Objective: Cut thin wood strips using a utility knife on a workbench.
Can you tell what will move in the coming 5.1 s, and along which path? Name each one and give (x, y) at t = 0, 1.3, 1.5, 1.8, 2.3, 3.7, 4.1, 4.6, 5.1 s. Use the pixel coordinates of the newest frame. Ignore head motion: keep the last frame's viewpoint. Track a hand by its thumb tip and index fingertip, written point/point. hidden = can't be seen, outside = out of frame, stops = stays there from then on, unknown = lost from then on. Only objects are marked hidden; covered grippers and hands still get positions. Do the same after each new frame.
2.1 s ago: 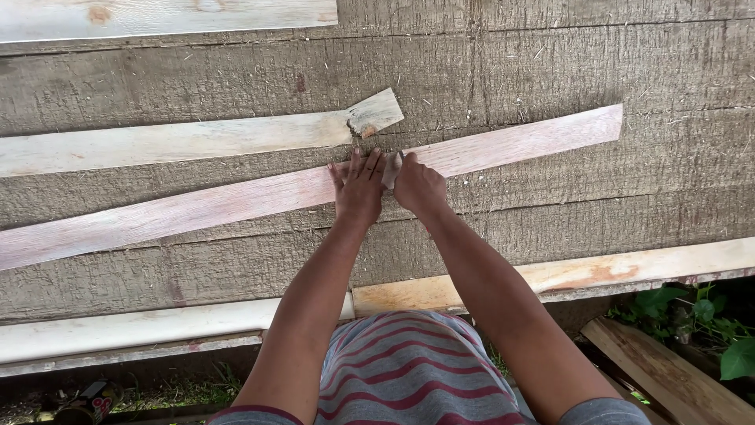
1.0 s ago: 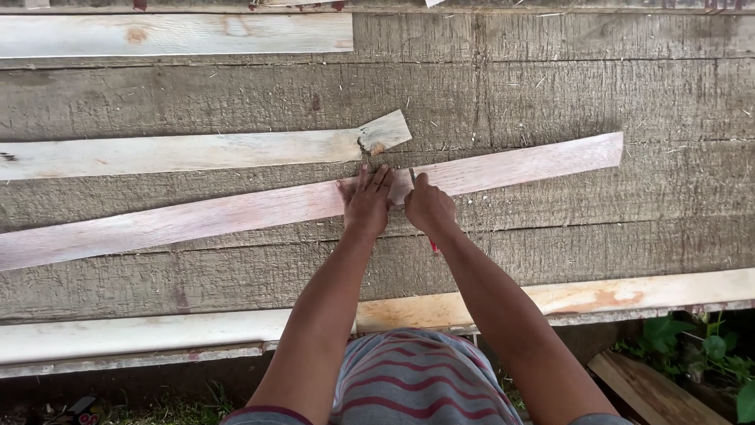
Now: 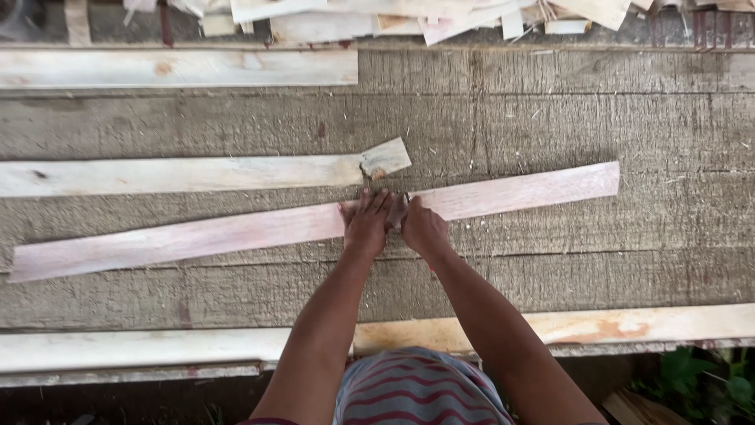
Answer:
long pinkish wood strip: (324, 222) (324, 222) (324, 222) (324, 222) (327, 225) (337, 244) (327, 251) (323, 258) (332, 252)
red utility knife: (419, 234) (420, 248) (422, 256) (429, 268) (455, 245) (442, 251) (446, 258) (450, 258) (438, 249)
left hand: (388, 224)/(392, 195) (385, 223)/(388, 194) (382, 226)/(389, 191) (383, 227)/(391, 192) (379, 220)/(392, 192) (390, 249)/(408, 223) (392, 251)/(408, 225) (364, 259)/(365, 223) (328, 265)/(323, 230)
right hand: (406, 217)/(411, 214) (407, 235)/(409, 230) (413, 241)/(416, 217) (422, 259)/(420, 227) (439, 224)/(446, 227) (444, 224)/(454, 231) (446, 232)/(452, 238) (441, 239)/(449, 236) (426, 248)/(410, 215)

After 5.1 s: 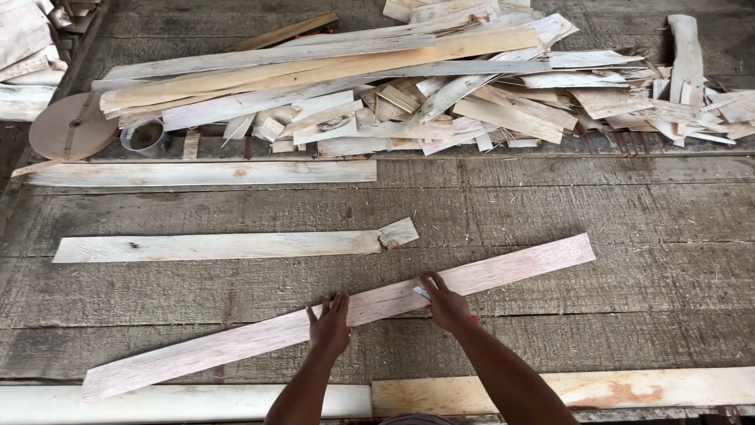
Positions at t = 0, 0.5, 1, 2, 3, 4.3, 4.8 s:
long pinkish wood strip: (354, 309) (361, 304) (436, 289) (416, 292) (441, 284) stops
red utility knife: (446, 307) (461, 303) (534, 305) (420, 311) (399, 320) (394, 341) (393, 318)
left hand: (348, 328)/(346, 294) (360, 323)/(364, 296) (392, 307)/(396, 278) (326, 333)/(313, 292) (370, 310)/(375, 286) stops
right hand: (435, 307)/(420, 277) (449, 306)/(434, 278) (521, 303)/(511, 269) (402, 318)/(398, 279) (387, 298)/(394, 304) (383, 322)/(386, 326) (382, 295)/(389, 301)

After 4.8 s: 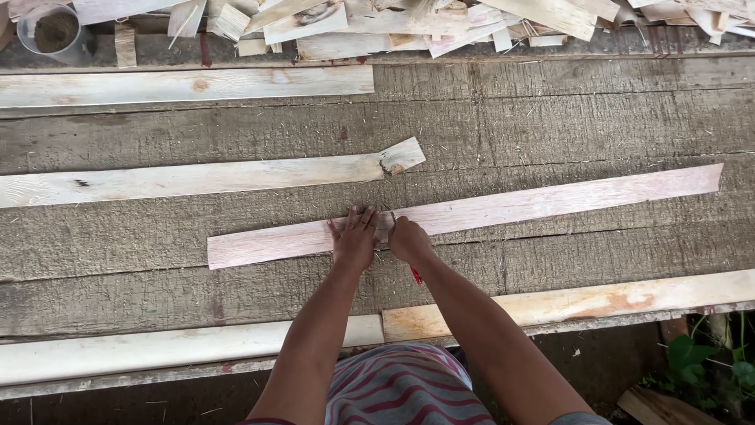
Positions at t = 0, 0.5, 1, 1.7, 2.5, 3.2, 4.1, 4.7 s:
long pinkish wood strip: (465, 214) (465, 214) (465, 214) (468, 218) (466, 216) (479, 217) (477, 205) (470, 207)
red utility knife: (406, 249) (401, 247) (405, 262) (417, 248) (418, 250) (417, 254) (425, 246) (436, 244)
left hand: (373, 242)/(377, 214) (373, 242)/(377, 214) (371, 242)/(376, 213) (377, 235)/(376, 210) (388, 248)/(386, 224) (386, 257)/(377, 238) (387, 251)/(384, 221) (366, 231)/(360, 209)
right hand: (394, 226)/(399, 232) (387, 226)/(392, 230) (391, 247)/(396, 247) (407, 230)/(411, 235) (415, 227)/(424, 234) (416, 230)/(426, 237) (417, 224)/(424, 234) (414, 238)/(417, 212)

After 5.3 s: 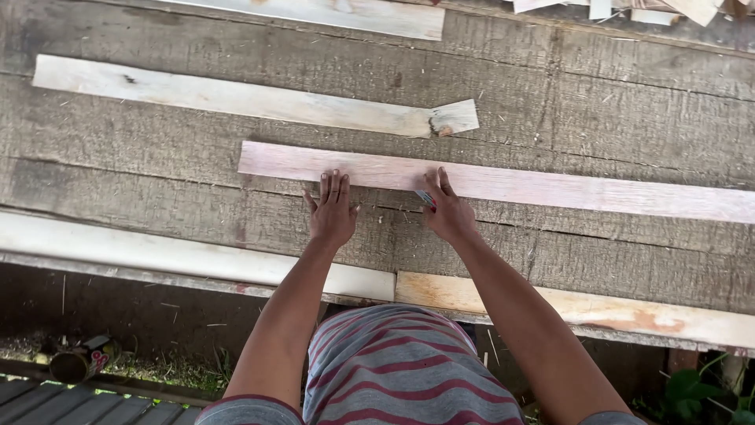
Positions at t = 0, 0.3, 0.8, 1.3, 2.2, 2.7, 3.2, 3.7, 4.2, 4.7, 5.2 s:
long pinkish wood strip: (501, 185) (505, 187) (517, 185) stops
red utility knife: (441, 211) (455, 206) (459, 218) (408, 228) (313, 184) (310, 179) (305, 192) (311, 198) (306, 206) (306, 195) (313, 188)
left hand: (357, 204)/(346, 175) (363, 203)/(348, 177) (379, 217)/(367, 190) (314, 190)/(310, 162) (293, 178)/(300, 154) (291, 179)/(297, 150) (284, 177)/(292, 148) (286, 176)/(292, 147) (285, 174)/(293, 145) (288, 176)/(294, 146) (292, 176)/(297, 148)
right hand: (426, 209)/(424, 174) (435, 206)/(437, 176) (445, 222)/(456, 212) (403, 210)/(406, 216) (305, 173)/(313, 178) (301, 168)/(309, 174) (297, 177)/(303, 176) (302, 181)/(311, 180) (297, 191)/(306, 190) (294, 175)/(307, 181) (302, 170)/(312, 174)

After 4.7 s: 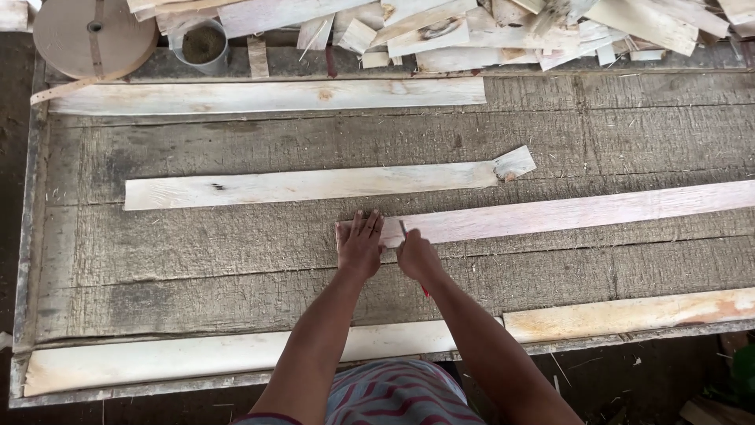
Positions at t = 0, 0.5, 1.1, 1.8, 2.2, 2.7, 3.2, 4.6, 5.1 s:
red utility knife: (414, 260) (412, 251) (411, 255) (415, 268) (419, 274) (427, 271) (420, 262) (417, 263) (416, 272)
left hand: (382, 245)/(381, 217) (384, 245)/(382, 217) (382, 244)/(382, 217) (381, 244)/(381, 216) (382, 244)/(381, 216) (384, 245)/(383, 218) (394, 220)/(389, 222) (390, 224)/(388, 218) (383, 248)/(385, 226)
right hand: (401, 244)/(408, 246) (400, 237)/(406, 239) (400, 239)/(405, 239) (402, 256)/(407, 252) (404, 259)/(411, 257) (421, 251)/(422, 252) (434, 233)/(424, 248) (427, 232)/(416, 242) (409, 252)/(413, 256)

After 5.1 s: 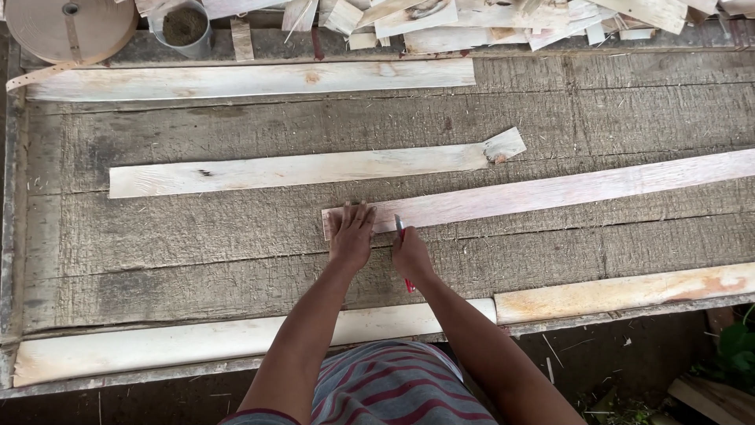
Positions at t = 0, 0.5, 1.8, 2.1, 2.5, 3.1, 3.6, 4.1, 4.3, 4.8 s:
long pinkish wood strip: (590, 187) (590, 186) (588, 196) (583, 192) (583, 191) (583, 189) (584, 188) (580, 195) (575, 196) (566, 203)
red utility knife: (405, 254) (400, 257) (398, 250) (393, 246) (394, 247) (393, 248) (394, 248) (419, 246) (416, 249) (461, 272)
left hand: (372, 231)/(374, 209) (372, 233)/(375, 210) (366, 244)/(371, 208) (357, 239)/(371, 205) (355, 238)/(371, 205) (356, 240)/(371, 203) (360, 240)/(372, 205) (374, 247)/(365, 215) (368, 244)/(363, 218) (381, 257)/(378, 220)
right hand: (398, 234)/(402, 238) (390, 241)/(396, 239) (402, 221)/(400, 234) (398, 215)/(395, 230) (398, 216)/(395, 229) (398, 216)/(392, 230) (398, 216)/(391, 231) (403, 243)/(415, 222) (403, 250)/(412, 231) (452, 253)/(461, 250)

